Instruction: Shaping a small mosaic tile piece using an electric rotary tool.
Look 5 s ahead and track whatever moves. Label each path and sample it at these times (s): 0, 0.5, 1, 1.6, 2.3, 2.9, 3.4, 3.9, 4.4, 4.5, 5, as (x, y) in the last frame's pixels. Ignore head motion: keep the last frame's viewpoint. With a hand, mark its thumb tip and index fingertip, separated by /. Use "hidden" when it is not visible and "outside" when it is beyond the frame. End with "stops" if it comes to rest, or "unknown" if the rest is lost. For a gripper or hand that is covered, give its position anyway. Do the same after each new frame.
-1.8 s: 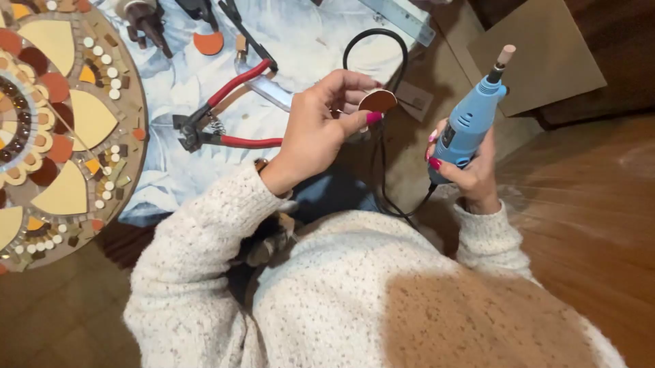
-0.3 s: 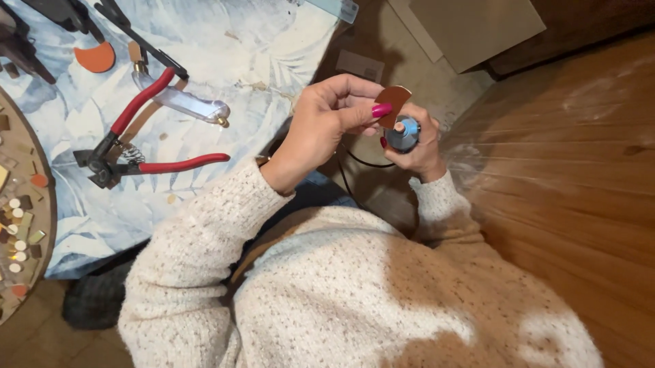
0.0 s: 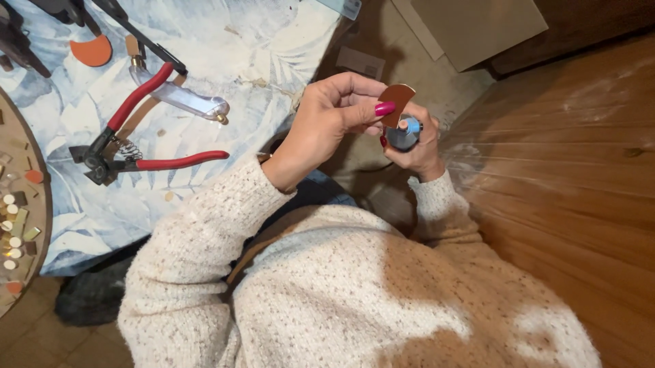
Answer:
brown crescent tile piece: (395, 102) (392, 103) (392, 105) (392, 106) (393, 108) (393, 108) (392, 113) (390, 113) (391, 113) (390, 113) (394, 120)
left hand: (387, 105)/(383, 90) (385, 106)/(383, 93) (382, 109)/(381, 95) (382, 110)/(380, 97) (386, 113)/(383, 97) (384, 110)/(382, 97) (385, 113)/(383, 102) (384, 114)/(380, 103) (383, 113)/(382, 103) (383, 113)/(382, 103) (386, 120)/(384, 106)

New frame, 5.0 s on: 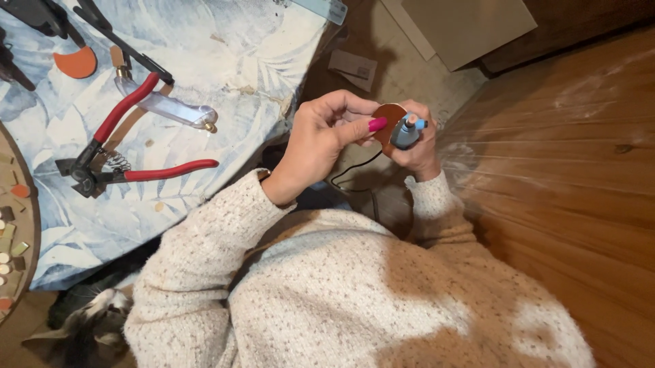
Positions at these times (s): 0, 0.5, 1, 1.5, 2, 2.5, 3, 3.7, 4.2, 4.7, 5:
brown crescent tile piece: (387, 124) (389, 128) (386, 126) (378, 109) (379, 120) (371, 127) (370, 131) (348, 127) (346, 128) stops
blue electric rotary tool: (406, 132) (406, 135) (405, 135) (438, 102) (428, 100) (444, 100) (426, 90) (416, 77) (404, 79) stops
left hand: (379, 124)/(376, 110) (377, 126)/(376, 115) (375, 126)/(375, 115) (363, 114)/(368, 98) (364, 123)/(369, 113) (359, 129)/(363, 119) (358, 135)/(361, 122) (335, 132)/(338, 117) (333, 133)/(336, 118) (333, 131)/(335, 116) (330, 128)/(333, 113)
right hand: (382, 140)/(400, 110) (377, 143)/(395, 113) (371, 143)/(392, 113) (407, 122)/(421, 89) (423, 131)/(453, 51) (460, 104)/(431, 62) (423, 115)/(423, 76) (419, 135)/(440, 43) (402, 129)/(427, 42) (392, 132)/(428, 44) (392, 136)/(425, 47)

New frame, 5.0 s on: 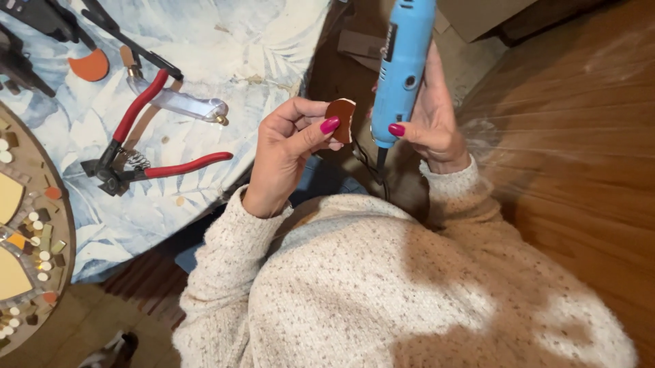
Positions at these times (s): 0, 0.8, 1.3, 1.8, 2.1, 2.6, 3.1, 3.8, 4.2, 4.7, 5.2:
brown crescent tile piece: (340, 120) (359, 98) (361, 103) (359, 103) (359, 104) (360, 105) (356, 106) (355, 107) (352, 103) stops
blue electric rotary tool: (403, 70) (404, 111) (404, 111) (399, 116) (399, 115) (399, 114) (398, 114) (395, 116) (389, 122) (384, 126) (385, 126)
left hand: (327, 125)/(329, 110) (345, 96)/(348, 85) (346, 103)/(351, 93) (346, 105)/(349, 93) (345, 104)/(349, 94) (346, 105)/(350, 94) (342, 106)/(345, 94) (342, 108)/(345, 96) (340, 104)/(341, 91) stops
right hand: (393, 128)/(423, 33) (381, 120)/(403, 89) (380, 123)/(398, 89) (375, 126)/(389, 91) (376, 125)/(390, 92) (378, 124)/(390, 92) (378, 125)/(390, 92) (373, 126)/(386, 93) (368, 129)/(380, 100) (363, 130)/(373, 104) (367, 132)/(374, 103)

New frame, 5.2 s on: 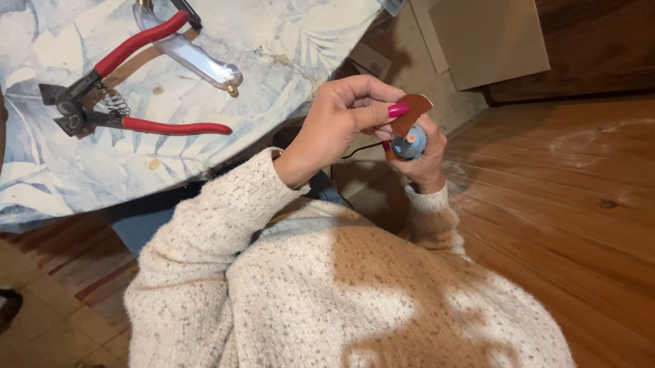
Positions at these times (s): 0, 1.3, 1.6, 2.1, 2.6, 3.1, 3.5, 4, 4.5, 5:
brown crescent tile piece: (410, 111) (410, 120) (407, 120) (405, 122) (403, 122) (405, 120) (393, 112) (393, 120) stops
blue electric rotary tool: (409, 142) (440, 99) (436, 99) (434, 100) (438, 100) (436, 98) (432, 128) (400, 144) stops
left hand: (402, 109)/(401, 96) (399, 118)/(404, 108) (396, 116)/(400, 107) (392, 121)/(396, 111) (392, 119)/(397, 109) (391, 116)/(398, 108) (383, 106)/(384, 94) (382, 117)/(382, 104) stops
right hand: (387, 142)/(408, 117) (437, 135)/(439, 75) (430, 122)/(440, 77) (424, 134)/(452, 75) (428, 130)/(462, 77) (426, 130)/(462, 78) (394, 147)/(417, 114) (381, 146)/(398, 119) (380, 145)/(396, 122) (380, 145)/(394, 123)

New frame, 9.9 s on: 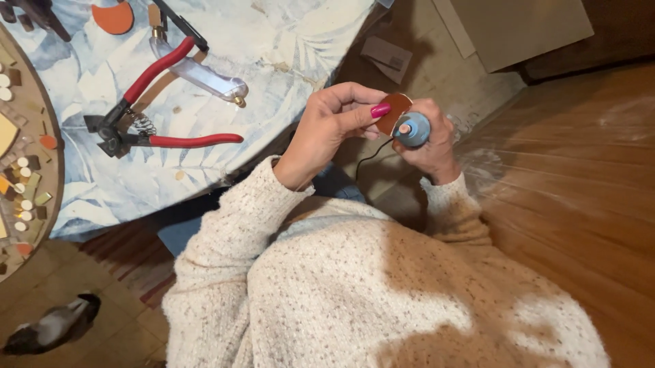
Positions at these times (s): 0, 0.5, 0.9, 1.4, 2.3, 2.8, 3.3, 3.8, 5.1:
right hand: (391, 136)/(407, 110) (392, 134)/(404, 113) (390, 132)/(403, 112) (388, 135)/(404, 112) (387, 136)/(398, 117) stops

